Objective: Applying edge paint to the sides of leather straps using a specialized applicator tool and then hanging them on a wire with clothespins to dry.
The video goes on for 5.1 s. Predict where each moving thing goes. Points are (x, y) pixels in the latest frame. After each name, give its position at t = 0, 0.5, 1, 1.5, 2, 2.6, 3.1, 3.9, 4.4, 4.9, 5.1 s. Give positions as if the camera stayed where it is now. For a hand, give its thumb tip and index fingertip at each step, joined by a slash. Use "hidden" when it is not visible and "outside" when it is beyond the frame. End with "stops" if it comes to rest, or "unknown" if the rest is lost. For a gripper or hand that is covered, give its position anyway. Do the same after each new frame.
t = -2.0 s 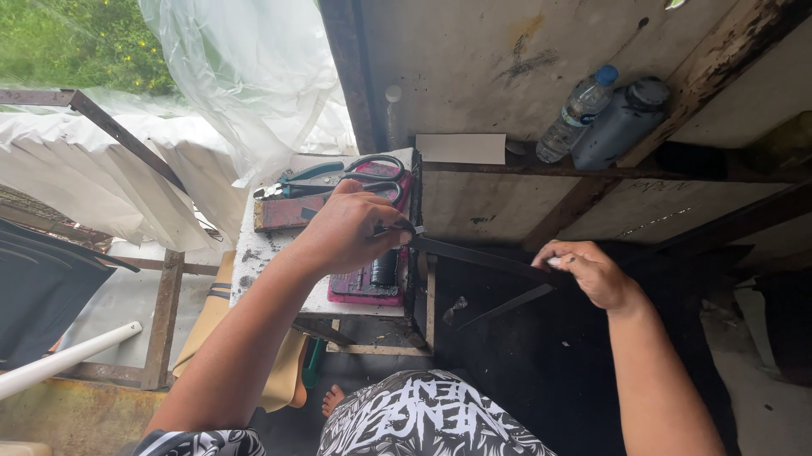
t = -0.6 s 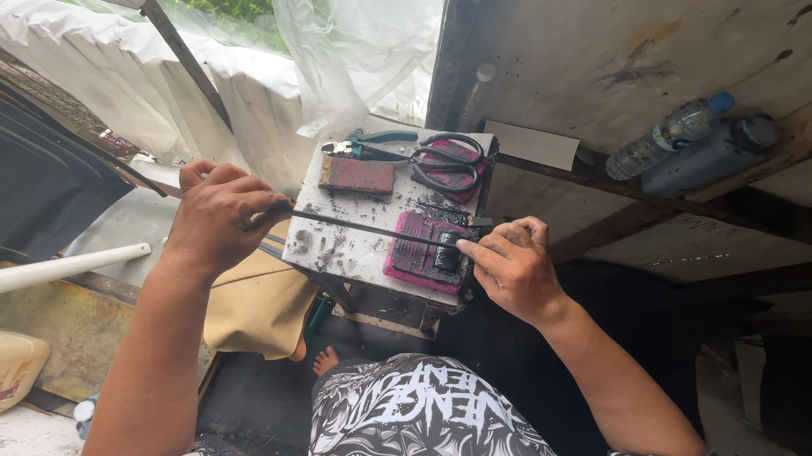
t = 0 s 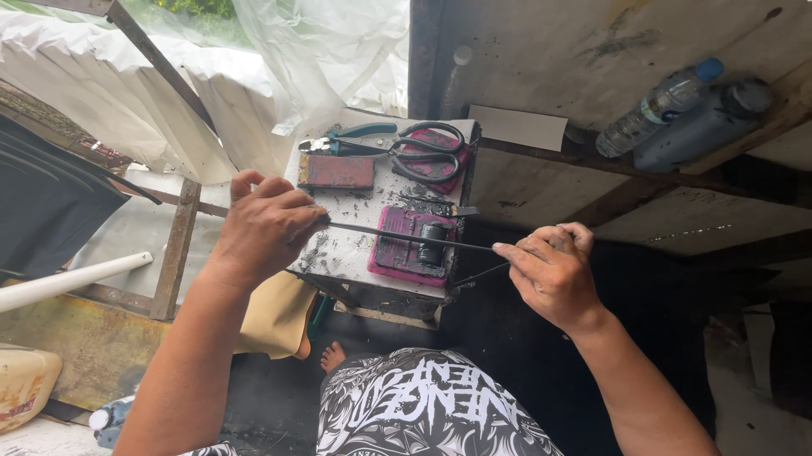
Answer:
black leather strap: (406, 237) (504, 259) (560, 275) (616, 286) (693, 277) (703, 299) (638, 346) outside outside outside outside
left hand: (323, 220)/(319, 219) (387, 233)/(382, 235) (444, 246)/(425, 251) (487, 254)/(478, 244) (546, 260)/(513, 267) (543, 293)/(493, 291) (488, 283)/(487, 278) outside outside unknown
right hand: (514, 256)/(499, 253) (581, 277)/(565, 276) (632, 289)/(613, 287) (679, 317)/(667, 300) (740, 336)/(734, 318) (716, 339)/(717, 323) (699, 403)/(688, 392) outside outside outside outside

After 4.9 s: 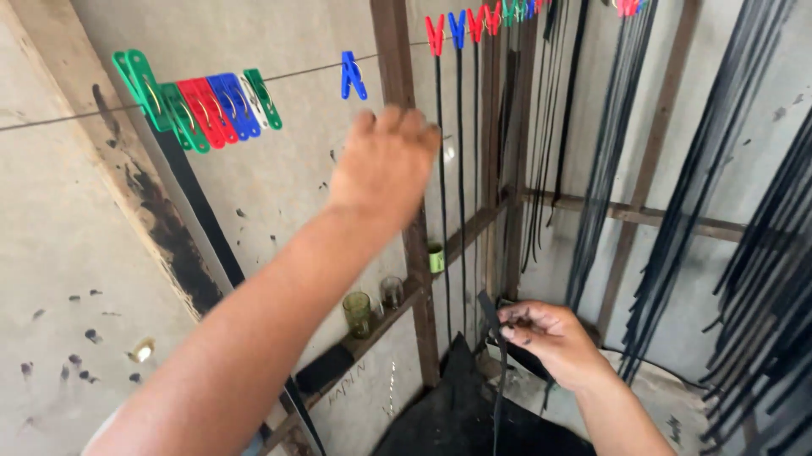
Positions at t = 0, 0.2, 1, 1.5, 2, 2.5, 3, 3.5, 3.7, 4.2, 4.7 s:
black leather strap: (501, 380) (483, 350) (410, 245) (394, 232) (386, 232) (395, 231) (403, 225) (407, 227) stops
blue clothespin: (351, 76) (360, 68) (387, 45) (385, 55) (387, 56) (390, 55) (411, 52) (421, 48) (422, 46) (409, 43) (410, 41)
left hand: (389, 185)/(421, 144) (364, 121)/(386, 73) (394, 29)/(363, 47) (379, 26)/(361, 45) (388, 26)/(364, 43) (396, 29)/(368, 45) (413, 25)/(390, 45) (423, 17)/(402, 42) (430, 12)/(404, 41) (418, 27)/(391, 23) (429, 32)/(385, 20)
right hand: (508, 331)/(502, 317) (482, 285)/(479, 272) (400, 143)/(398, 129) (383, 125)/(380, 110) (383, 113)/(381, 98) (399, 150)/(390, 136) (427, 251)/(420, 231) (432, 273)/(425, 258) (430, 278)/(424, 262) (431, 280)/(425, 267) (433, 278)/(423, 274)

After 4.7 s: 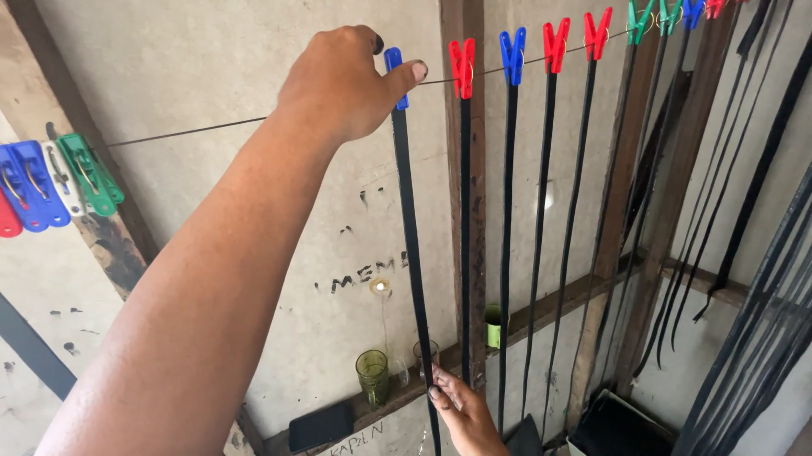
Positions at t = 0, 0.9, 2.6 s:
left hand: (420, 65)/(370, 48) (385, 92)/(335, 49) outside
right hand: (435, 387)/(435, 369) (442, 404)/(446, 377) outside

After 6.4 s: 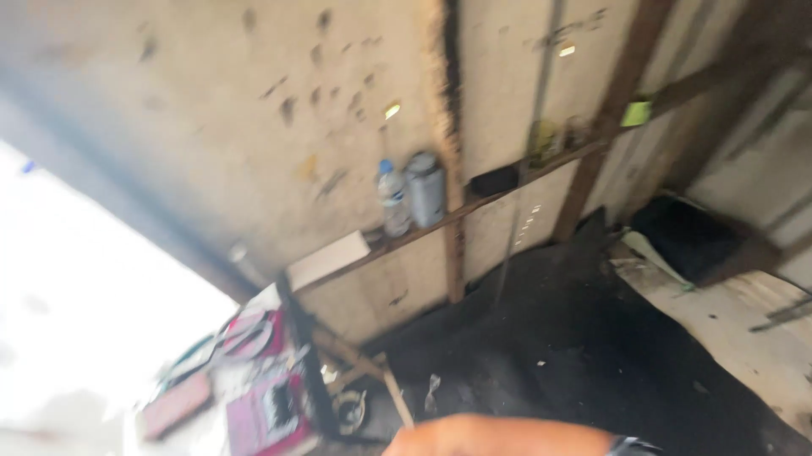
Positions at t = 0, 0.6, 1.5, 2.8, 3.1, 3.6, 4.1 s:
black leather strap: hidden outside outside outside outside (198, 448) (248, 422)
left hand: outside/(254, 449) outside outside outside outside outside (203, 445)/(203, 443)
right hand: outside (364, 425)/(356, 416) (341, 417)/(324, 405) (268, 402)/(261, 408) (260, 410)/(251, 418) (290, 393)/(282, 401) (346, 366)/(339, 372)

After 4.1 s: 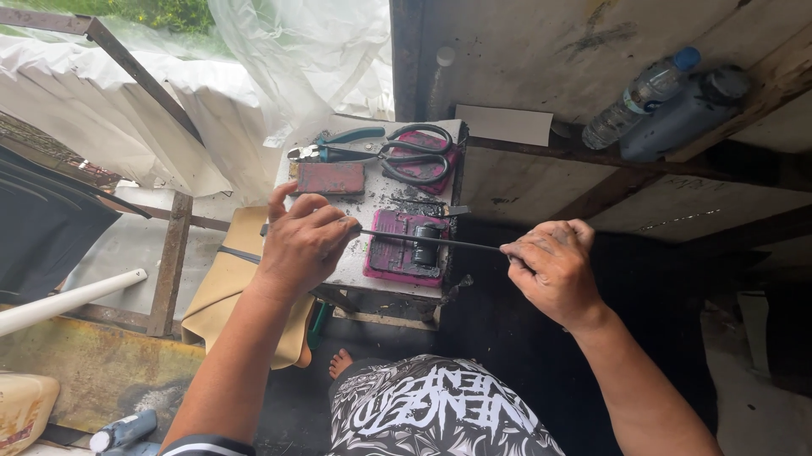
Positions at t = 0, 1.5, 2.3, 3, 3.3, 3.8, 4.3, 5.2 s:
black leather strap: (400, 237) (399, 230) (403, 233) (473, 247) (476, 257) (372, 229) (362, 231) (485, 253)
left hand: (351, 228)/(353, 227) (364, 232)/(366, 216) (361, 223)/(358, 221) (435, 241)/(429, 236) (455, 249)/(444, 244) (312, 230)/(311, 211) (303, 223)/(301, 219) (417, 239)/(416, 238)
right hand: (515, 251)/(506, 253) (467, 238)/(457, 237) (489, 242)/(475, 241) (557, 266)/(545, 260) (527, 263)/(509, 257) (477, 239)/(460, 234) (462, 242)/(444, 238) (579, 273)/(562, 270)

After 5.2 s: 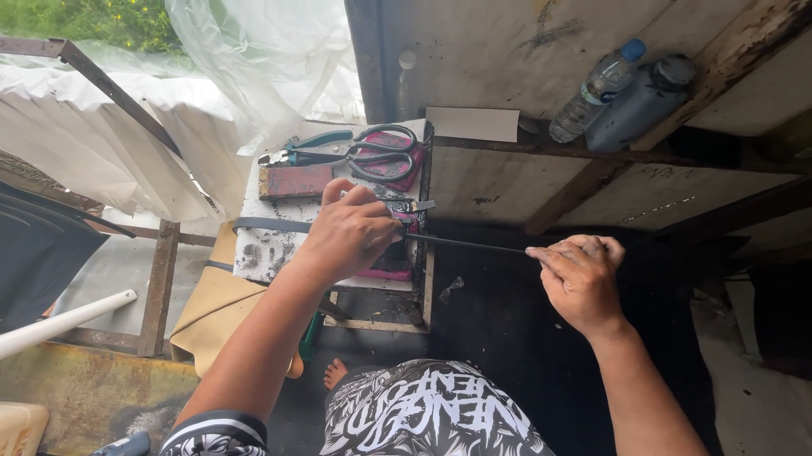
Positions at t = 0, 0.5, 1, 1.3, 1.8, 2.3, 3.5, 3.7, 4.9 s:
black leather strap: (457, 243) (450, 237) (403, 232) (348, 224) (351, 225) (412, 230) (433, 229) (373, 222) (448, 236)
left hand: (390, 233)/(388, 233) (398, 220)/(389, 230) (359, 225)/(362, 217) (288, 227)/(285, 215) (290, 222)/(286, 218) (343, 225)/(341, 224) (394, 221)/(396, 209) (305, 220)/(303, 204) (370, 231)/(366, 232)
right hand: (549, 257)/(532, 255) (532, 250)/(510, 246) (451, 233)/(434, 224) (441, 228)/(423, 224) (438, 228)/(420, 228) (498, 236)/(482, 237) (472, 233)/(454, 222) (452, 229)/(437, 223) (516, 243)/(504, 243)

